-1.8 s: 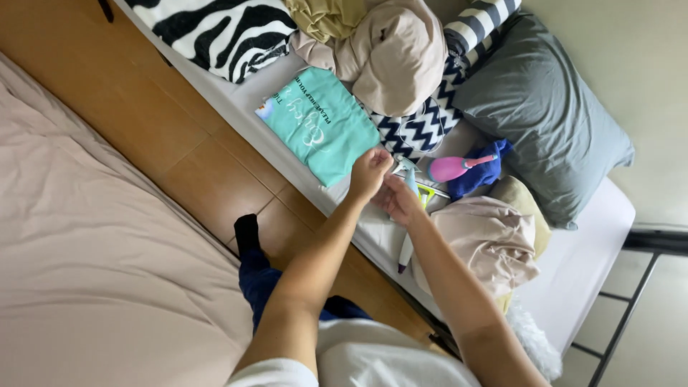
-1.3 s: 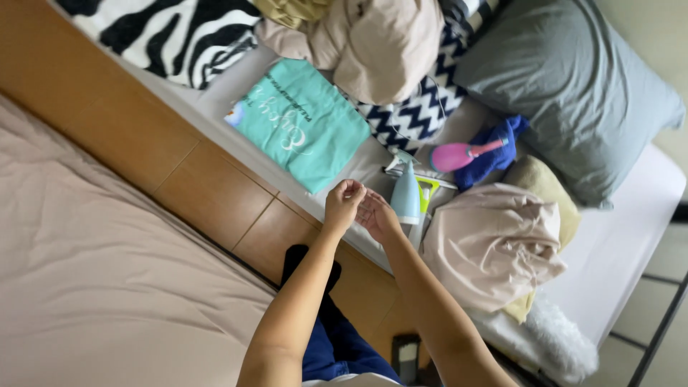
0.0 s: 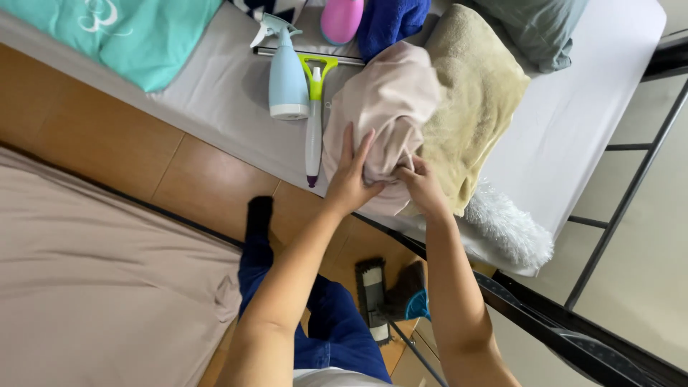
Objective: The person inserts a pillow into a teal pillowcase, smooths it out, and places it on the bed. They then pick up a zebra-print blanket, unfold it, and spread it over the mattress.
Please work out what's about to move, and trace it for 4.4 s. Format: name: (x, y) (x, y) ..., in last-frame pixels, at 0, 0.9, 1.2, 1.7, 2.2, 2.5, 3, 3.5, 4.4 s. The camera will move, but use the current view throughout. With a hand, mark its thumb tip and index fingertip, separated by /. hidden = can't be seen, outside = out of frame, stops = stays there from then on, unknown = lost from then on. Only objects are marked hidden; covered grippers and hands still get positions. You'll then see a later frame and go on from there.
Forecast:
pale pink satin cloth: (385, 120) (377, 121) (377, 115) (380, 53) (359, 69) (368, 79) stops
beige fleece blanket: (471, 102) (465, 96) (464, 100) (444, 155) (427, 177) (429, 170) (413, 197) (426, 233) (226, 157)
left hand: (389, 187)/(371, 129) (367, 137)/(353, 121) (364, 132)/(347, 117) (352, 79)/(330, 72) (402, 148)/(403, 124) (382, 211)/(368, 185) (374, 254)/(367, 196) (293, 293)/(295, 261) (178, 275)/(128, 224)
right hand: (396, 169)/(390, 158) (424, 168)/(447, 184) (413, 167)/(407, 169) (438, 199)/(435, 192) (422, 222)/(421, 209) (440, 194)/(427, 191) (552, 260)/(514, 215) outside (303, 162)/(253, 155)

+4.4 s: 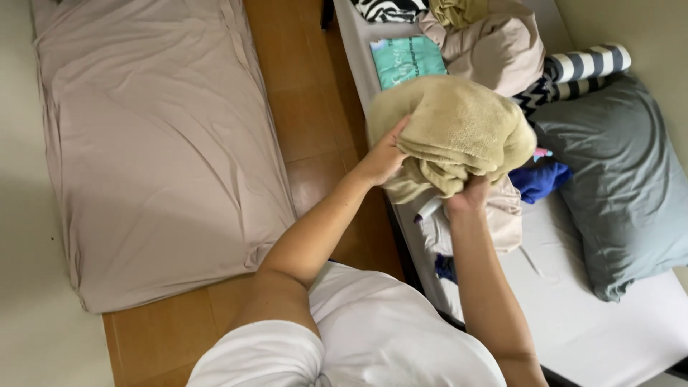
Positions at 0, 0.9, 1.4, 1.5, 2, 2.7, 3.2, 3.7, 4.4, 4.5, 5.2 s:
beige fleece blanket: (451, 134) (447, 85) (429, 52) stops
zebra-print blanket: (389, 10) (389, 10) (389, 10) (389, 10) (389, 10) outside outside (314, 10) (229, 106) (231, 118) (235, 219)
left hand: (421, 143)/(426, 114) (407, 64)/(407, 64) (400, 78)/(403, 75) (397, 62)/(398, 62) (371, 22)/(371, 28) outside outside (303, 19)/(301, 4) (281, 66)/(286, 84) (268, 63)/(275, 81) (281, 109)/(274, 115)
right hand: (491, 154)/(465, 141) (457, 115)/(460, 99) (434, 88)/(439, 70) (416, 79)/(421, 64) (375, 29)/(376, 29) (375, 10)/outside outside (372, 30)/(376, 27) (291, 167)/(294, 134) (311, 156)/(305, 139) (290, 23)/(285, 21)

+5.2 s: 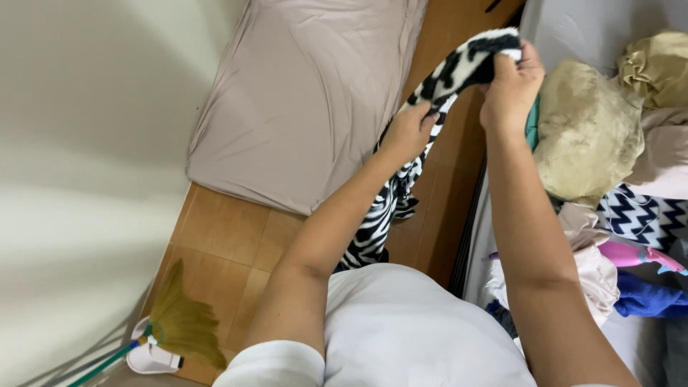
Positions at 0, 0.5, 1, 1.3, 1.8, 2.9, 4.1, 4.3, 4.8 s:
zebra-print blanket: (396, 183) (395, 131) (351, 136) (371, 151) (354, 127) (344, 142) (356, 148) (355, 149) (317, 120)
left hand: (437, 114)/(427, 116) (367, 30)/(381, 27) (277, 33)/(287, 32) (388, 80)/(377, 23) outside outside (329, 69)/(320, 28) (334, 69)/(338, 48) outside
right hand: (499, 47)/(496, 43) (482, 88)/(486, 75) (449, 101)/(442, 94) (385, 43)/(382, 31) (396, 128)/(396, 118) (398, 81)/(394, 72) (374, 48)/(368, 43) (346, 44)/(345, 35) (337, 111)/(348, 106)

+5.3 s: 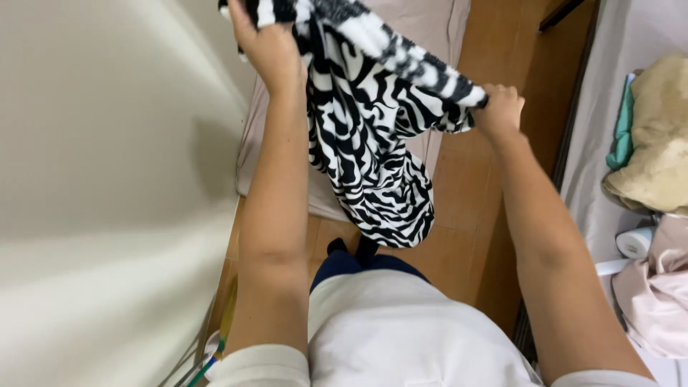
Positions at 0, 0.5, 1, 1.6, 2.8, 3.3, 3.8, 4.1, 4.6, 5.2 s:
zebra-print blanket: (371, 118) (378, 123) (392, 82) (413, 56) (386, 23) (378, 44) (388, 21) (398, 52) stops
left hand: outside (301, 11)/outside (352, 14)/(332, 7) outside outside outside outside outside (444, 5)/(438, 5) (474, 17)/(464, 20)
right hand: (475, 103)/(478, 91) (487, 59)/(491, 49) outside outside outside outside outside outside outside outside

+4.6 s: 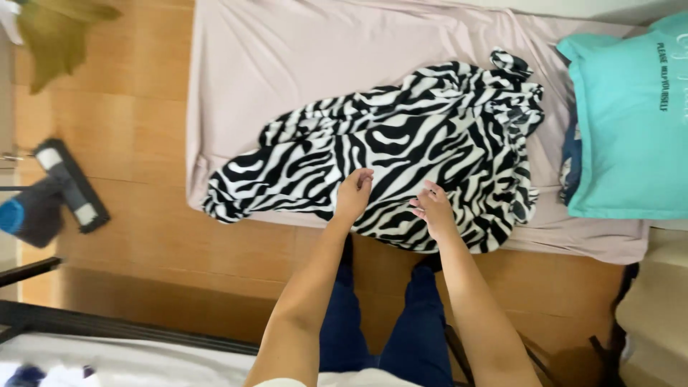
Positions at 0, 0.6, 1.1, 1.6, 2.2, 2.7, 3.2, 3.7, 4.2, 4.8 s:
zebra-print blanket: (392, 151) (392, 151) (392, 151) (392, 151) (392, 151) (392, 151) (392, 151) (392, 151) (334, 165) (346, 168)
left hand: (368, 179)/(371, 173) (297, 198)/(303, 190) (209, 150)/(217, 143) (184, 130)/(195, 128) (174, 68)/(186, 70) (179, 71)/(187, 77) (219, 71)/(222, 77) (246, 73)/(251, 76) (249, 84)/(254, 87) (250, 69)/(256, 72)
right hand: (420, 193)/(425, 182) (380, 195)/(388, 181) (288, 167)/(289, 163) (248, 168)/(247, 168) (219, 126)/(218, 124) (190, 119)/(192, 118) (222, 110)/(233, 120) (257, 117)/(268, 128) (284, 135)/(292, 136) (294, 141)/(299, 143)

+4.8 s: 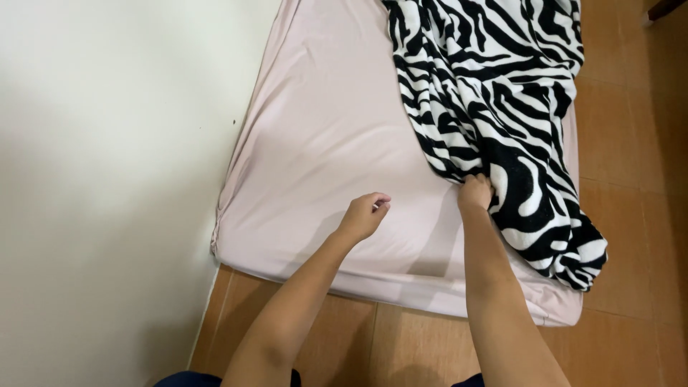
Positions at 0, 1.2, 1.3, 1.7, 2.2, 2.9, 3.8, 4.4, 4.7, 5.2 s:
zebra-print blanket: (500, 118) (415, 132) (411, 137) (416, 153) (409, 172) (388, 171) (414, 186) (437, 179) (453, 197) (455, 212)
left hand: (388, 206)/(388, 200) (272, 172)/(270, 163) (282, 190)/(277, 179) (259, 219)/(256, 216) (329, 270)/(330, 253) (446, 272)/(440, 241) (543, 296)/(528, 281) (601, 331)/(612, 323) (611, 342)/(592, 344) (442, 280)/(447, 258)
right hand: (464, 184)/(465, 179) (304, 211)/(305, 213) (289, 226)/(296, 230) (363, 266)/(362, 241) (356, 262)/(367, 267) (502, 234)/(515, 242) (516, 318)/(530, 300) (626, 223)/(601, 221) outside (498, 295)/(507, 279)

